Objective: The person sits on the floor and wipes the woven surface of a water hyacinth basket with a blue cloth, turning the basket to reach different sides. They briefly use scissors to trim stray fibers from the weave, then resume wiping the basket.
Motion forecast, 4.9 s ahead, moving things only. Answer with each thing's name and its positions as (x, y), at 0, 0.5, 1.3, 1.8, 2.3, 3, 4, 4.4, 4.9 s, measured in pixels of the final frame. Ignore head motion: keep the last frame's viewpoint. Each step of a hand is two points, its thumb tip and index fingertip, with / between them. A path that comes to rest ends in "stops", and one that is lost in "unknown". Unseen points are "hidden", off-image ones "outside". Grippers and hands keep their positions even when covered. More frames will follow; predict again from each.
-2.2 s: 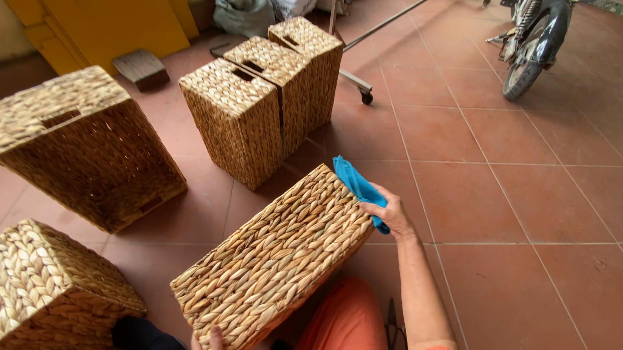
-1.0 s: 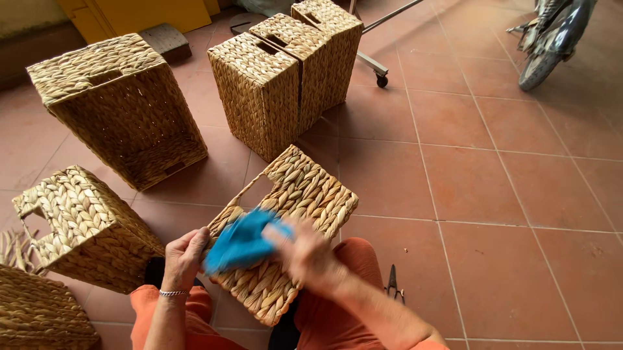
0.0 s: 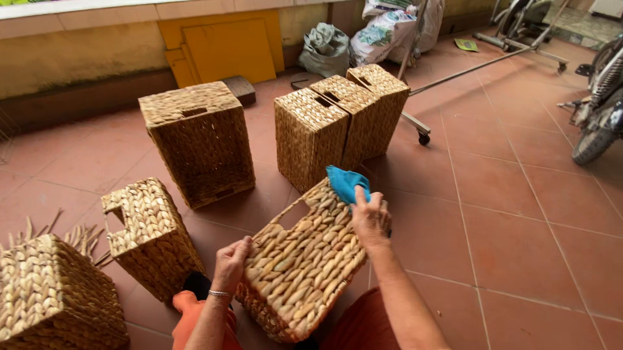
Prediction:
woven water hyacinth basket: (300, 262) (296, 257) (284, 254) (285, 251) (275, 260) (280, 260) (255, 281) (256, 277) (251, 274)
blue cloth: (349, 185) (286, 226) (293, 211) (223, 303) (318, 195) (319, 186) (331, 219) (330, 243) (311, 270)
left hand: (249, 235)/(257, 245) (230, 240)/(238, 245) (218, 239)/(226, 246) (219, 243)/(227, 252) (220, 235)/(223, 249) (225, 241)/(233, 252) (173, 279)/(186, 284) (176, 263)/(178, 270) (225, 218)/(213, 238)
right hand: (353, 201)/(356, 188) (317, 234)/(309, 231) (321, 218)/(309, 214) (252, 319)/(238, 302) (330, 209)/(327, 200) (337, 195)/(329, 181) (341, 226)/(336, 212) (337, 250)/(331, 237) (316, 284)/(317, 265)

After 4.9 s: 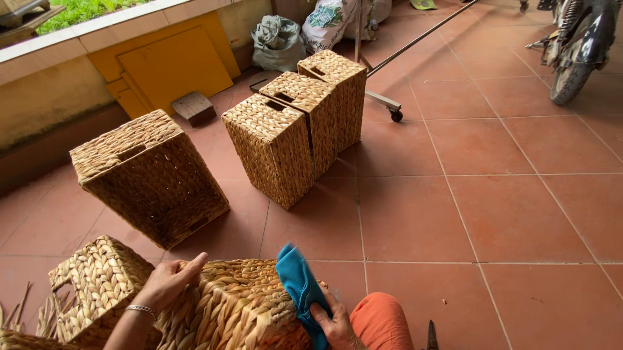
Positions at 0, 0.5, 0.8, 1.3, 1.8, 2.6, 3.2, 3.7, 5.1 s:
woven water hyacinth basket: (238, 309) (282, 288) (300, 266) (304, 292) (304, 303) (301, 298) (298, 304) (299, 302) (275, 282)
blue cloth: (302, 290) (355, 290) (335, 302) (257, 339) (276, 289) (263, 317) (366, 225) (269, 313) (279, 283)
left hand: (199, 256)/(193, 278) (235, 262)/(236, 271) (233, 277)/(239, 281) (218, 308)/(220, 326) (220, 313)/(226, 325) (218, 309)/(221, 329) (217, 313)/(220, 321) (214, 317)/(220, 325) (213, 343)/(194, 341)
right hand: (309, 304)/(307, 282) (354, 313)/(361, 292) (337, 319)/(345, 295) (290, 336)/(273, 329) (292, 308)/(289, 296) (291, 338)/(277, 319) (370, 244)/(369, 228) (297, 315)/(282, 308) (304, 303)/(286, 291)

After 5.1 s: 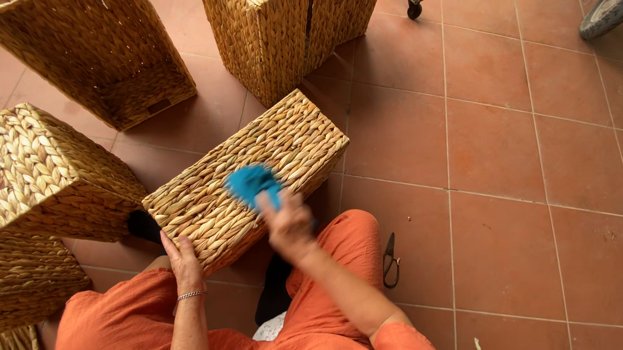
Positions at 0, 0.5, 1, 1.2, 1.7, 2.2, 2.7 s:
woven water hyacinth basket: (248, 183) (248, 182) (251, 176) (255, 181) (258, 179) (255, 184) (263, 180)
blue cloth: (255, 186) (336, 131) (195, 257) (273, 177) (194, 222) (340, 116) (183, 232)
left hand: (183, 233)/(161, 228) (176, 237)/(170, 228) (184, 242)/(171, 226) (177, 243)/(180, 227) (174, 246)/(182, 229) (189, 240)/(189, 228) (183, 248)/(193, 235)
right hand: (279, 208)/(262, 194) (346, 150)/(343, 133) (220, 278)/(202, 265) (301, 189)/(289, 178) (222, 240)/(210, 231) (344, 134)/(348, 114) (211, 242)/(198, 234)

